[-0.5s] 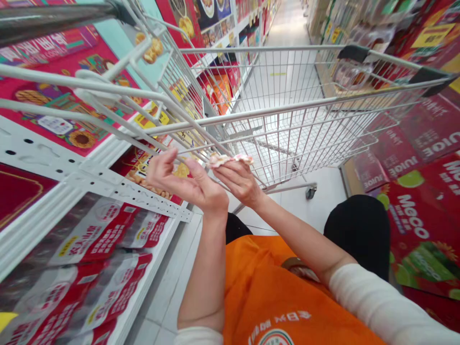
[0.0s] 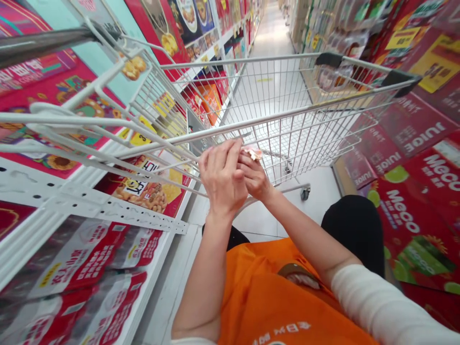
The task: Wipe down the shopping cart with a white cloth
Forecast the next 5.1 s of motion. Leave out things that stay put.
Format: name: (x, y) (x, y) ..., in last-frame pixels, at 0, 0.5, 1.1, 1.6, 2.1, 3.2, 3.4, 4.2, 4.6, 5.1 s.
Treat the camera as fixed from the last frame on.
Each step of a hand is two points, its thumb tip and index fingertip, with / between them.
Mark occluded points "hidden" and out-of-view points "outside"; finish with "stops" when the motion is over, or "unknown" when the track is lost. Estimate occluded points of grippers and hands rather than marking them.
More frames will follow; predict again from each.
white patterned cloth: (252, 154) (253, 163) (261, 164) (261, 152) (281, 166) (292, 185) (296, 192) (282, 182) (279, 155) (268, 155)
metal wire shopping cart: (241, 129) (258, 117) (260, 116) (263, 118) (261, 121) (261, 124) (261, 125) (251, 128) (252, 129) (255, 126)
left hand: (243, 172)/(246, 140) (241, 173)/(243, 135) (256, 160)/(253, 141) (258, 170)/(252, 145) (257, 173)/(253, 147) (257, 175)/(252, 149) (256, 174)/(252, 149) (271, 174)/(248, 147) (273, 171)/(249, 148) (265, 167)/(250, 148)
right hand: (233, 176)/(220, 175) (249, 181)/(235, 177) (260, 177)/(248, 178) (265, 167)/(256, 159) (284, 173)/(289, 157) (290, 192)/(300, 185) (292, 195)/(299, 190) (283, 197)/(282, 177) (277, 166)/(273, 154) (263, 172)/(255, 160)

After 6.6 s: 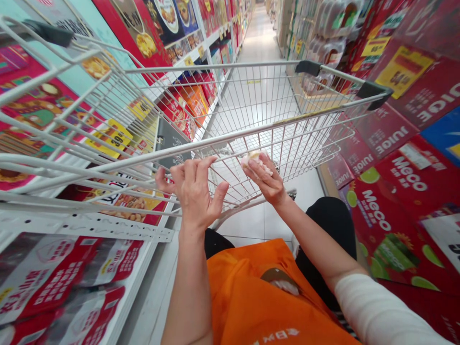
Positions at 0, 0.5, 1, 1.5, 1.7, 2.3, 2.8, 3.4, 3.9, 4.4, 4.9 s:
white patterned cloth: (256, 162) (266, 165) (259, 179) (268, 167) (273, 168) (288, 163) (297, 160) (311, 157) (318, 152) (337, 151) (345, 149)
metal wire shopping cart: (224, 134) (227, 134) (221, 138) (227, 135) (229, 133) (234, 130) (241, 129) (244, 128) (249, 126) (254, 126) (259, 124)
left hand: (228, 184)/(216, 159) (207, 189)/(207, 162) (185, 190)/(191, 166) (247, 165)/(241, 151) (251, 164)/(241, 152) (279, 153)/(272, 143) (278, 154)/(269, 146) (273, 155)/(266, 145) (272, 156)/(266, 146) (268, 156)/(262, 145) (272, 154)/(265, 144)
right hand: (250, 177)/(242, 171) (257, 180)/(250, 173) (254, 191)/(247, 185) (261, 182)/(255, 174) (270, 184)/(261, 176) (285, 179)/(275, 171) (294, 172)/(282, 166) (309, 170)/(294, 161) (316, 163)/(301, 161) (329, 157)/(313, 155) (339, 152)/(324, 150)

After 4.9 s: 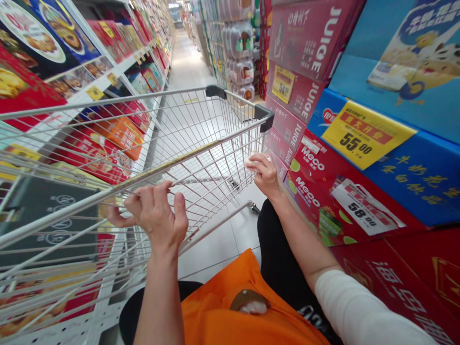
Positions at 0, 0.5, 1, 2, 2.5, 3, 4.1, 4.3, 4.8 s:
white patterned cloth: (261, 160) (261, 157) (269, 152) (255, 165) (254, 166) (252, 167) (235, 181) (218, 191) (210, 195)
metal wire shopping cart: (154, 169) (155, 168) (156, 167) (158, 165) (152, 168) (150, 173) (140, 178) (142, 176) (145, 172)
right hand: (258, 164)/(246, 166) (263, 161)/(253, 163) (270, 155)/(262, 156) (258, 168)/(247, 167) (257, 172)/(248, 170) (255, 175)/(244, 173) (239, 188)/(228, 184) (225, 200)/(211, 202) (214, 207)/(201, 206)

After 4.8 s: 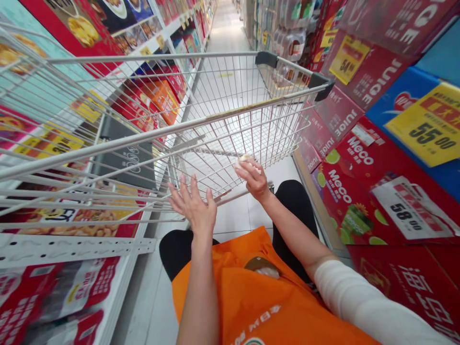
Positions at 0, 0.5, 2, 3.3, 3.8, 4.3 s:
white patterned cloth: (247, 161) (238, 164) (246, 160) (248, 163) (247, 161) (228, 172)
metal wire shopping cart: (198, 125) (193, 124) hidden (189, 128) stops
right hand: (248, 172)/(236, 170) (239, 176)/(227, 174) (256, 165)/(253, 156) (249, 169)/(243, 161) (250, 166)/(242, 159) (232, 177)/(221, 173)

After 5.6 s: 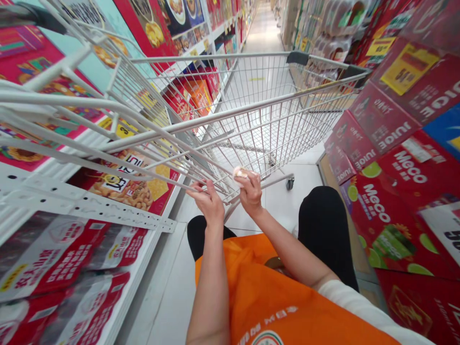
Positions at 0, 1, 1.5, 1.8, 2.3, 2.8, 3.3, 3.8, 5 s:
white patterned cloth: (241, 173) (217, 185) (228, 193) (211, 195) (218, 201) (230, 193) (232, 193) (238, 193) (240, 191)
left hand: (209, 181)/(201, 190) (197, 201)/(205, 193) (189, 205)/(200, 186) (186, 207)/(197, 181) (197, 202)/(199, 181) (216, 193)/(199, 181) stops
right hand: (245, 182)/(234, 179) (215, 197)/(207, 193) (226, 201)/(217, 200) (212, 209)/(202, 207) (218, 209)/(210, 208) (229, 200)/(220, 198) (228, 198)/(223, 199) (235, 198)/(228, 197) (239, 195)/(230, 195)

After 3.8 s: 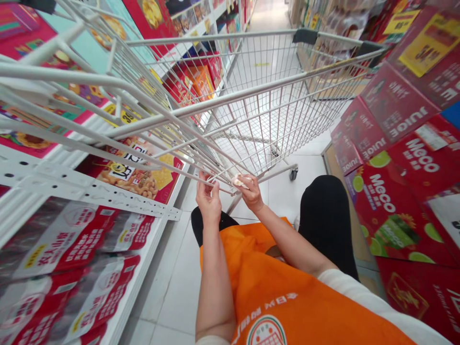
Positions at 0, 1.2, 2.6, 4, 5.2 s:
white patterned cloth: (240, 181) (242, 180) (257, 168) (260, 163) (264, 167)
metal wire shopping cart: (232, 103) (232, 103) (241, 97) (246, 97) (246, 100)
left hand: (218, 182)/(201, 168) (219, 183)/(201, 169) (236, 164)/(235, 158) (240, 163)/(240, 160) (221, 167)/(222, 165)
right hand: (238, 186)/(230, 185) (241, 184)/(232, 183) (258, 171)/(247, 170) (257, 168)/(251, 166) (264, 169)/(254, 167)

